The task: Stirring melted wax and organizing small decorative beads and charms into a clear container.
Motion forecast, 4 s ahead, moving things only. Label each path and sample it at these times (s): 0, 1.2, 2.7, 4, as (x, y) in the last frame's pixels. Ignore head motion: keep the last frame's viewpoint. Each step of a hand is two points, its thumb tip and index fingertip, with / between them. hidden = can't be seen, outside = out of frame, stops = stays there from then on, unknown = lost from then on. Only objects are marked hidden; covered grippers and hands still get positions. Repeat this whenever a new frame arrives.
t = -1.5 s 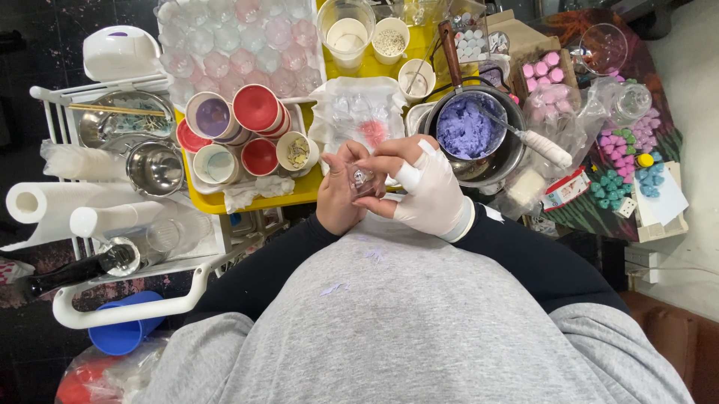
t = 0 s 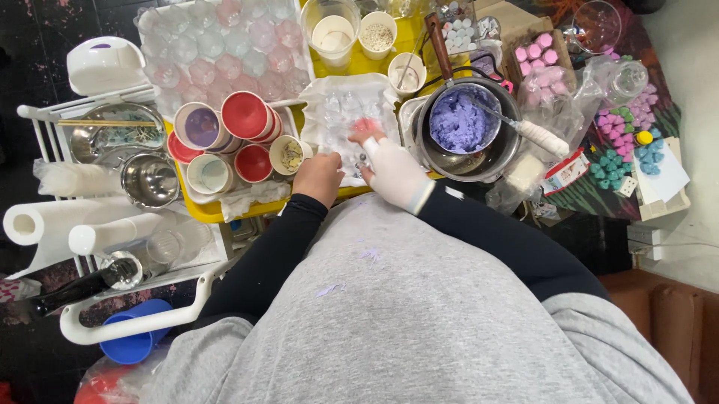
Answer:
small clear plastic candle cup: hidden hidden (280, 203) (343, 200)
left hand: (342, 173)/(336, 168) (353, 190)/(344, 186) (263, 182)/(285, 189) (354, 176)/(353, 187)
right hand: (362, 169)/(354, 139) (386, 165)/(386, 167) (326, 160)/(319, 152) (356, 182)/(368, 185)

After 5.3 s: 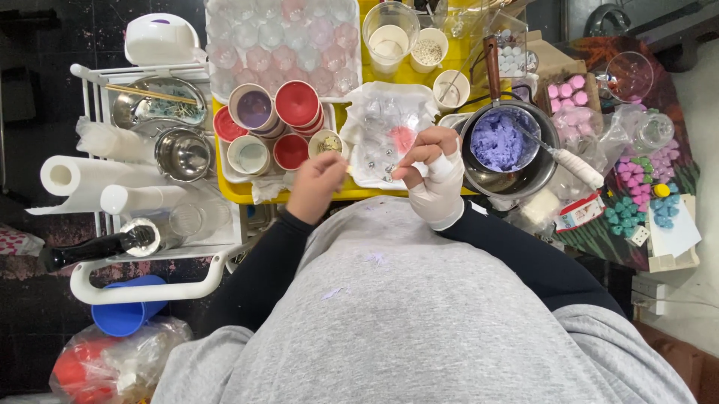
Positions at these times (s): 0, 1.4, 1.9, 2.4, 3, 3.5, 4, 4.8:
small clear plastic candle cup: hidden hidden hidden hidden hidden (366, 172) (367, 176) (374, 190)
small yellow adhesive dot strip: hidden (386, 189) (388, 178) (386, 185) (381, 185) (362, 183) (365, 188) hidden
left hand: (343, 164)/(346, 174) (380, 185)/(379, 197) (387, 186)/(388, 194) (379, 188)/(382, 197) (376, 178)/(382, 187) (343, 138)/(371, 157) (343, 140)/(381, 159) (377, 159)/(389, 185)
right hand: (389, 169)/(406, 163) (387, 198)/(399, 191) (390, 186)/(390, 179) (389, 181)/(395, 176) (395, 192)/(397, 187) (397, 202)/(399, 196) (383, 200)/(384, 196) (384, 190)/(386, 186)

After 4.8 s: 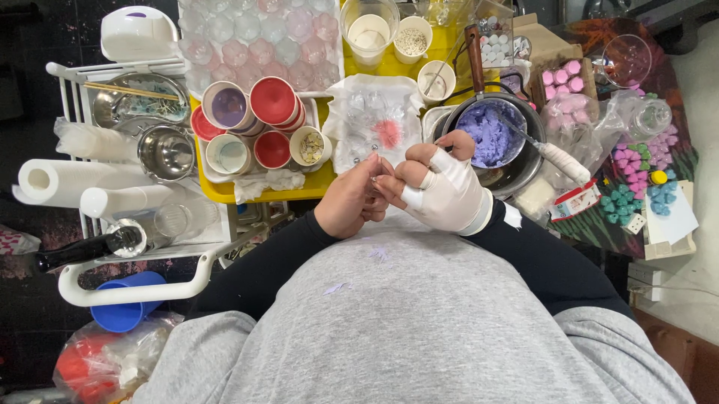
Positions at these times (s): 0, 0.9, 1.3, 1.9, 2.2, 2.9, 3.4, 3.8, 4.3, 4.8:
small clear plastic candle cup: (372, 186) (371, 186) (371, 186) (372, 179) (371, 179) (370, 177) (366, 166) (368, 166) (313, 160) (316, 164)
left hand: (373, 154)/(387, 181) (374, 156)/(386, 181) (373, 154)/(386, 179) (369, 150)/(384, 175) (366, 149)/(381, 173) (365, 150)/(380, 173) (351, 139)/(380, 152) (354, 140)/(384, 150) (311, 139)/(324, 155) (313, 145)/(326, 159)
right hand: (381, 187)/(384, 183) (381, 189)/(383, 184) (387, 195)/(384, 188) (385, 183)/(379, 174) (382, 182)/(380, 175) (378, 184)/(380, 176) (396, 183)/(402, 171) (383, 189)/(379, 179) (387, 168)/(384, 162) (395, 165)/(389, 166)

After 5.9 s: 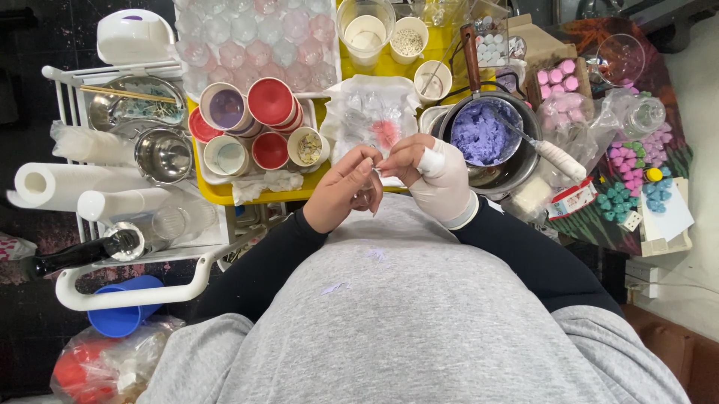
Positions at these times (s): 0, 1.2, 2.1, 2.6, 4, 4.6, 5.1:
small clear plastic candle cup: (363, 189) (371, 189) (362, 174) stops
candle wick with metal tab: (375, 168) (377, 168) (363, 177) (362, 176) hidden (364, 174) (366, 176)
left hand: (364, 161)/(380, 167) (366, 164)/(378, 174) (330, 137)/(371, 168) (330, 138)/(370, 167) (342, 144)/(373, 173) (336, 140)/(372, 169) (337, 140)/(376, 169)
right hand: (391, 169)/(387, 168) (386, 175)/(387, 155) (372, 186)/(370, 176) (370, 183)/(372, 176) (371, 187)/(377, 182) (378, 192)/(382, 176) (378, 188)/(380, 182)

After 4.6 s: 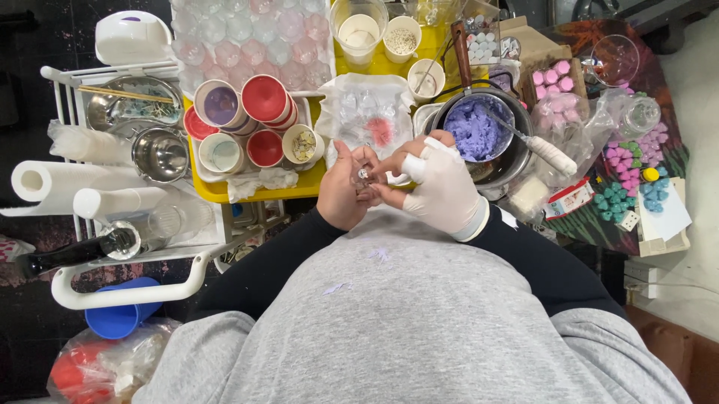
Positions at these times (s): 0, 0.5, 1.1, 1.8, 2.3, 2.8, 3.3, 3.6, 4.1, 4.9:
small clear plastic candle cup: (363, 177) (364, 178) (371, 182) (403, 164) hidden hidden hidden hidden hidden hidden
small clear plastic candle cup: hidden hidden hidden hidden hidden hidden hidden hidden (384, 171) (280, 190)
left hand: (335, 139)/(371, 168) (335, 140)/(374, 168) (335, 138)/(388, 156) (360, 135)/(388, 170) (358, 131)/(368, 142) (357, 143)/(369, 153) (357, 144)/(369, 155) (355, 145)/(366, 155) (351, 147)/(378, 165) (246, 165)/(293, 191)
right hand: (377, 191)/(381, 176) (376, 187)/(379, 181) (373, 207)/(369, 164) (406, 172)/(407, 141) (419, 182)/(421, 162) (428, 170)/(428, 146) (432, 168)/(430, 161) (426, 157)/(426, 157) (405, 178)/(391, 165) (347, 158)/(349, 146)

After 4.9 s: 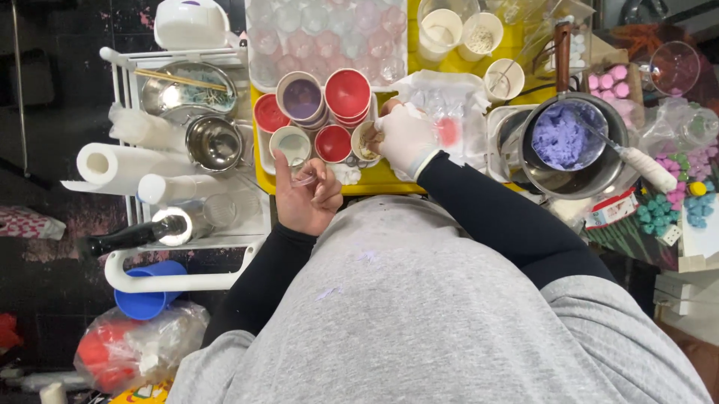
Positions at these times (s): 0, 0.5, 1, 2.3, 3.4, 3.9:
small clear plastic candle cup: (304, 176) (300, 178) (321, 179) (385, 182) (390, 181) hidden
small yellow adhesive dot strip: hidden hidden (366, 147) (402, 171) (409, 166) (410, 173)
left hand: (273, 150)/(317, 178) (278, 147)/(311, 176) (319, 157)/(327, 171) (397, 161)/(396, 176) (401, 160)/(399, 171) (402, 161)/(403, 175)
right hand: (372, 149)/(374, 137) (360, 155)/(362, 144) (370, 143)/(377, 136) (404, 180)/(416, 163) (426, 180)/(433, 175) (423, 181)/(427, 174)

